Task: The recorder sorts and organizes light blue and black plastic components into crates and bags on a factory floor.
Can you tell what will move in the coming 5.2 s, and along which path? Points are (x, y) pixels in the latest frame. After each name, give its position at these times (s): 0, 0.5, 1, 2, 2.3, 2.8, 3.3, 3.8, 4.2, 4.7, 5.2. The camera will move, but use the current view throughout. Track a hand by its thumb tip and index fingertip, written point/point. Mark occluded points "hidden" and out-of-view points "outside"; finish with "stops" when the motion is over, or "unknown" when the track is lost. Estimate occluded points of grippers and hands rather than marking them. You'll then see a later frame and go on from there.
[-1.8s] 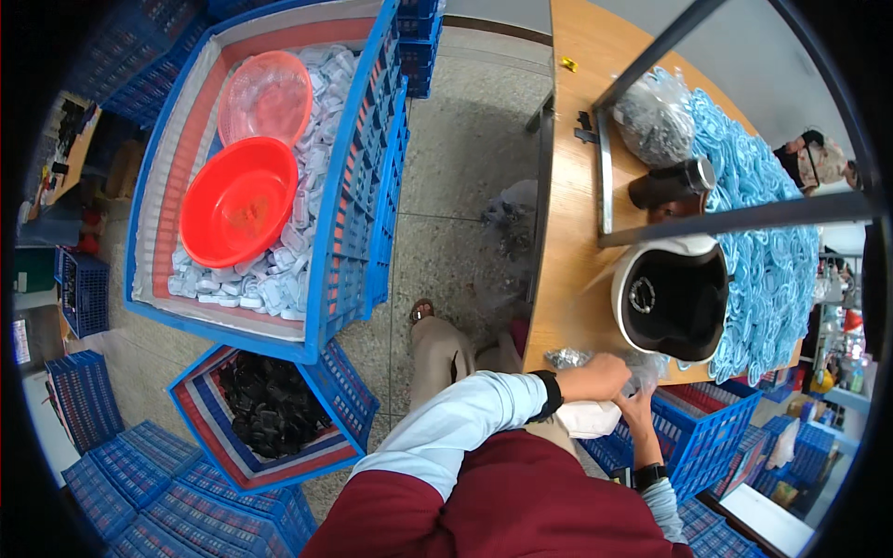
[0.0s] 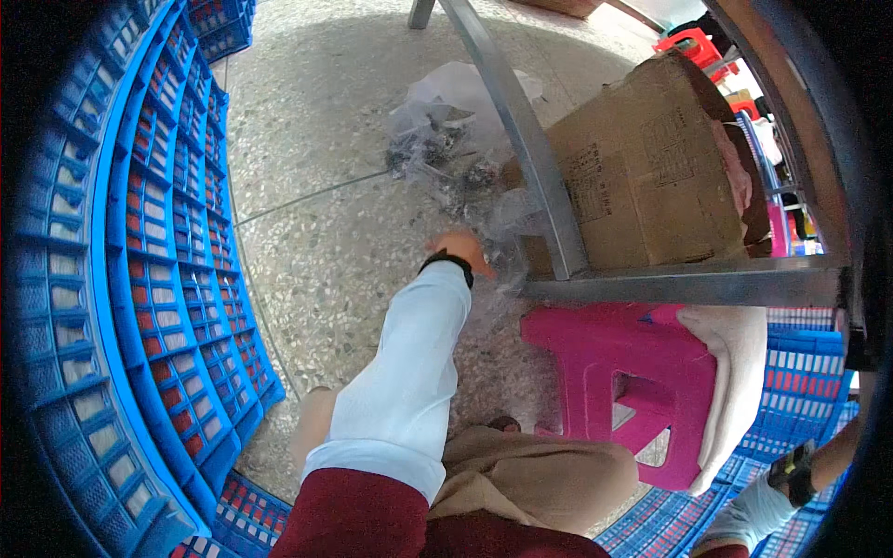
clear plastic bag with a few silver metal parts: (486, 290) (491, 268) (511, 272) (594, 303) (580, 284) (578, 282) (581, 283) (571, 283) stops
crumpled clear plastic bag of small metal parts: (513, 216) (513, 216) (513, 216) (513, 216) (513, 216) (513, 216) (513, 216) (513, 216) (517, 217) (503, 253) (501, 255)
left hand: (488, 276)/(473, 238) (460, 276)/(458, 267) (506, 254)/(494, 246) (543, 341)/(555, 329) (534, 297)/(530, 310) (511, 298)/(511, 289) (495, 305)/(510, 295) (480, 309)/(477, 296) (504, 232)/(503, 209) (483, 291)/(499, 274) (480, 296)/(498, 272)

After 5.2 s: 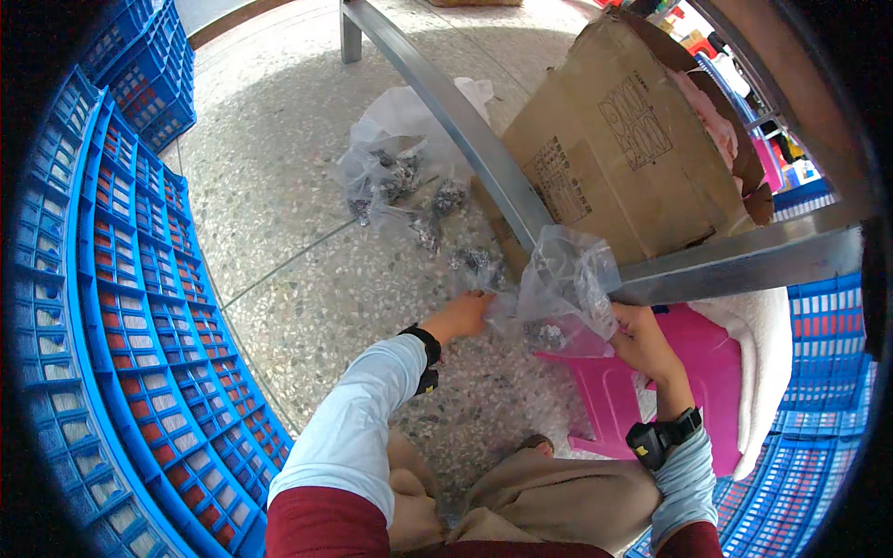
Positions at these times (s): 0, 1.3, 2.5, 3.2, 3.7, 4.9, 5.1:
clear plastic bag with a few silver metal parts: (567, 293) (561, 289) outside hidden hidden hidden hidden
crumpled clear plastic bag of small metal parts: (486, 282) (454, 239) hidden hidden hidden hidden hidden
left hand: (479, 324)/(491, 294) (411, 168)/(456, 181) (106, 63)/outside unknown
right hand: (606, 335)/(593, 312) (593, 324)/(584, 317) outside unknown

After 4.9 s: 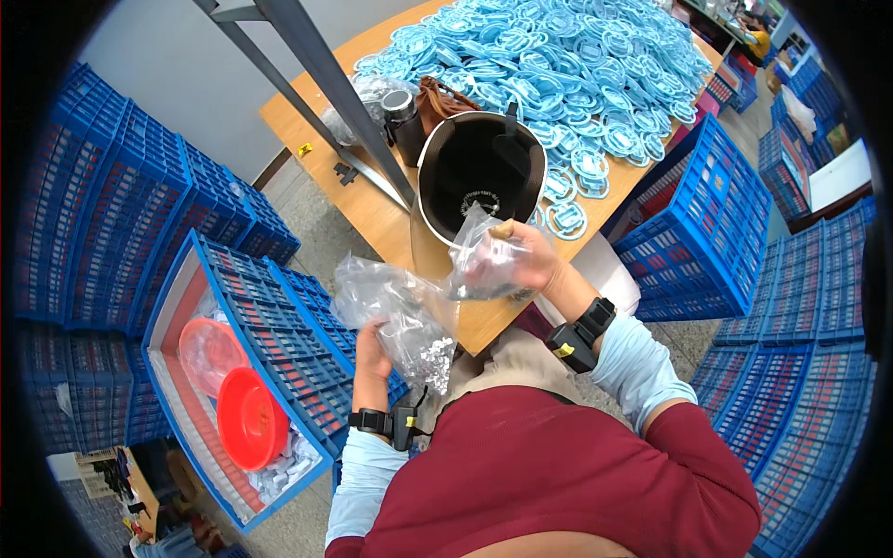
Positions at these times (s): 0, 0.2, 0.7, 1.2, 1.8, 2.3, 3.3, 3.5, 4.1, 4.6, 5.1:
clear plastic bag with a few silver metal parts: (407, 335) (400, 320) (466, 353) (465, 357) (466, 363) (453, 354) hidden hidden hidden hidden hidden
crumpled clear plastic bag of small metal parts: (371, 296) (353, 288) (365, 283) (364, 282) (372, 294) (354, 287) hidden hidden hidden hidden hidden
clear zip bag of shiny silver metal parts: (481, 262) (468, 263) (426, 291) (426, 292) (434, 299) (411, 300) (415, 300) (416, 300) (421, 304) (422, 298) (426, 298)
left hand: (383, 317)/(396, 306) (370, 308)/(382, 293) (387, 308)/(406, 292) (372, 309)/(403, 291) (407, 325)/(418, 317) (386, 325)/(403, 316) (418, 334)/(420, 314) (417, 327)/(420, 315) (412, 323)/(420, 310) (415, 320)/(424, 309) (419, 322)/(423, 302)
right hand: (494, 231)/(488, 246) (485, 224)/(482, 237) (413, 218)/(397, 233) (413, 226)/(401, 238) (412, 228)/(400, 241) (464, 321)/(460, 305) (422, 273)/(392, 218) (407, 260)/(386, 238) (416, 271)/(413, 261) (428, 239)/(418, 219) (443, 236)/(433, 218)

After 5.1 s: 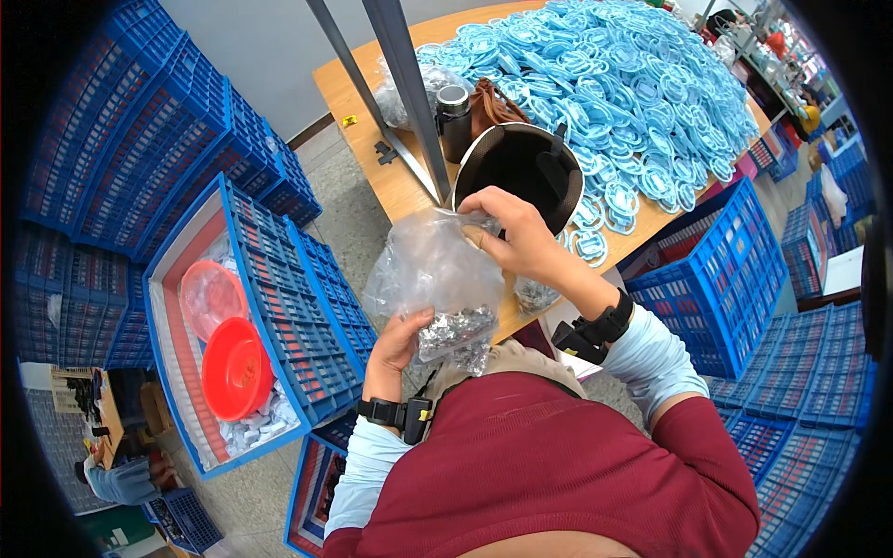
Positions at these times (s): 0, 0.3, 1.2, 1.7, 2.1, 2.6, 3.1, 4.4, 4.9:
clear zip bag of shiny silver metal parts: (444, 290) (444, 291) (412, 298) (410, 301) (416, 304) (413, 305) (417, 297) (400, 288) (398, 287)
clear plastic bag of dark grey metal parts: (534, 290) (534, 290) (540, 280) (547, 274) (541, 278) (536, 275) (544, 279) (535, 244) (524, 237)
left hand: (431, 312)/(438, 293) (434, 314)/(435, 292) (403, 316)/(399, 300) (400, 321)/(396, 307) (403, 320)/(400, 306) (402, 318)/(405, 311) (398, 310)/(406, 306) (385, 305)/(400, 296) (382, 303)/(399, 294)
right hand: (475, 235)/(470, 216) (491, 235)/(484, 204) (557, 274)/(566, 252) (569, 252)/(570, 246) (542, 284)/(545, 273) (540, 294)/(540, 284) (543, 278)/(543, 274) (577, 209)/(575, 226) (577, 191)/(570, 216)

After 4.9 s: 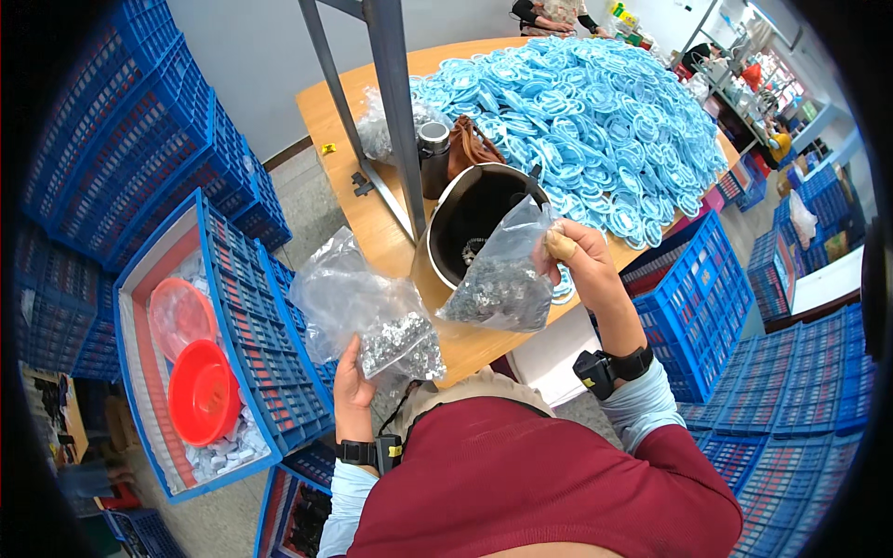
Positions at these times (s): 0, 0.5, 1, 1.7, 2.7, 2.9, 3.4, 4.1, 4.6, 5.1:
clear zip bag of shiny silver metal parts: (371, 321) (374, 319) (403, 314) (460, 377) (670, 471) (684, 464) (672, 389) (643, 438) (619, 480) (595, 446)
clear plastic bag of dark grey metal parts: (502, 279) (494, 288) (532, 338) (612, 464) (654, 488) (671, 492) (674, 417) (667, 426) (643, 463) (619, 443)
blue plastic crate with striped lining: (695, 307) (695, 307) (695, 307) (695, 307) (695, 307) (695, 307) (695, 307) (695, 307) (695, 312) (715, 352)
left hand: (355, 336)/(372, 328) (353, 332)/(373, 328) (378, 320)/(400, 318) (443, 392)/(461, 384) (653, 485)/(657, 480) (671, 477)/(676, 472) (676, 396)/(670, 391) (652, 436)/(644, 435) (625, 483)/(614, 486) (603, 448)/(589, 448)
right hand: (554, 235)/(545, 258) (563, 245)/(548, 263) (604, 315)/(585, 327) (650, 447)/(629, 460) (673, 490)/(669, 493) (696, 489)/(695, 487) (726, 421)/(724, 419) (688, 298)/(689, 277) (654, 290)/(650, 266) (716, 375)/(718, 358)

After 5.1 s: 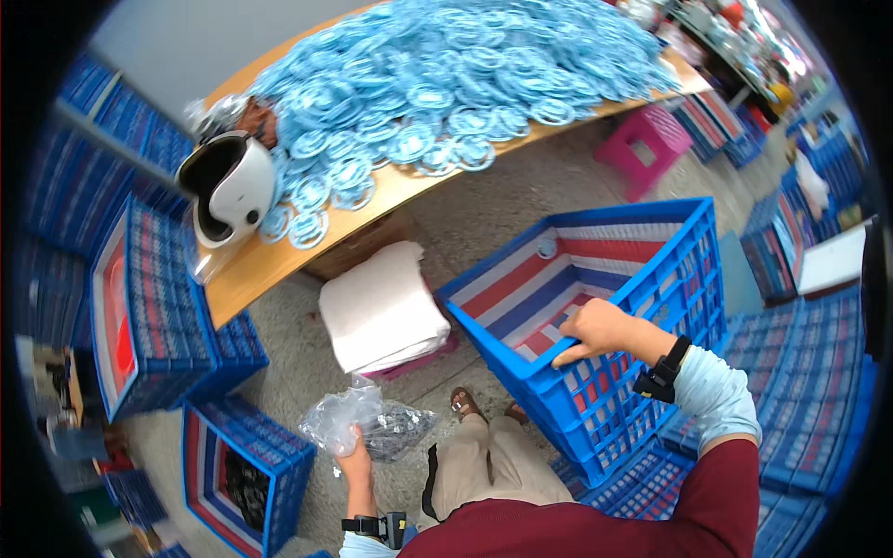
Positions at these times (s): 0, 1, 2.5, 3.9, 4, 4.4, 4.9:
clear zip bag of shiny silver metal parts: (352, 421) (349, 396) (409, 311) (532, 215) (536, 213) (549, 186) (536, 205)
clear plastic bag of dark grey metal parts: (399, 430) (394, 411) (455, 308) hidden hidden hidden hidden
blue plastic crate with striped lining: (593, 328) (590, 331) (622, 238) (600, 204) stops
left hand: (358, 427)/(348, 422) (350, 404)/(340, 395) (408, 318)/(389, 319) (529, 224)/(533, 218) (535, 223)/(538, 217) (553, 204)/(558, 185) (400, 188)/(386, 184)
right hand: (563, 366)/(582, 337) (598, 406)/(610, 379) (612, 344)/(616, 336) (561, 229)/(577, 205) (558, 224)/(573, 198) unknown

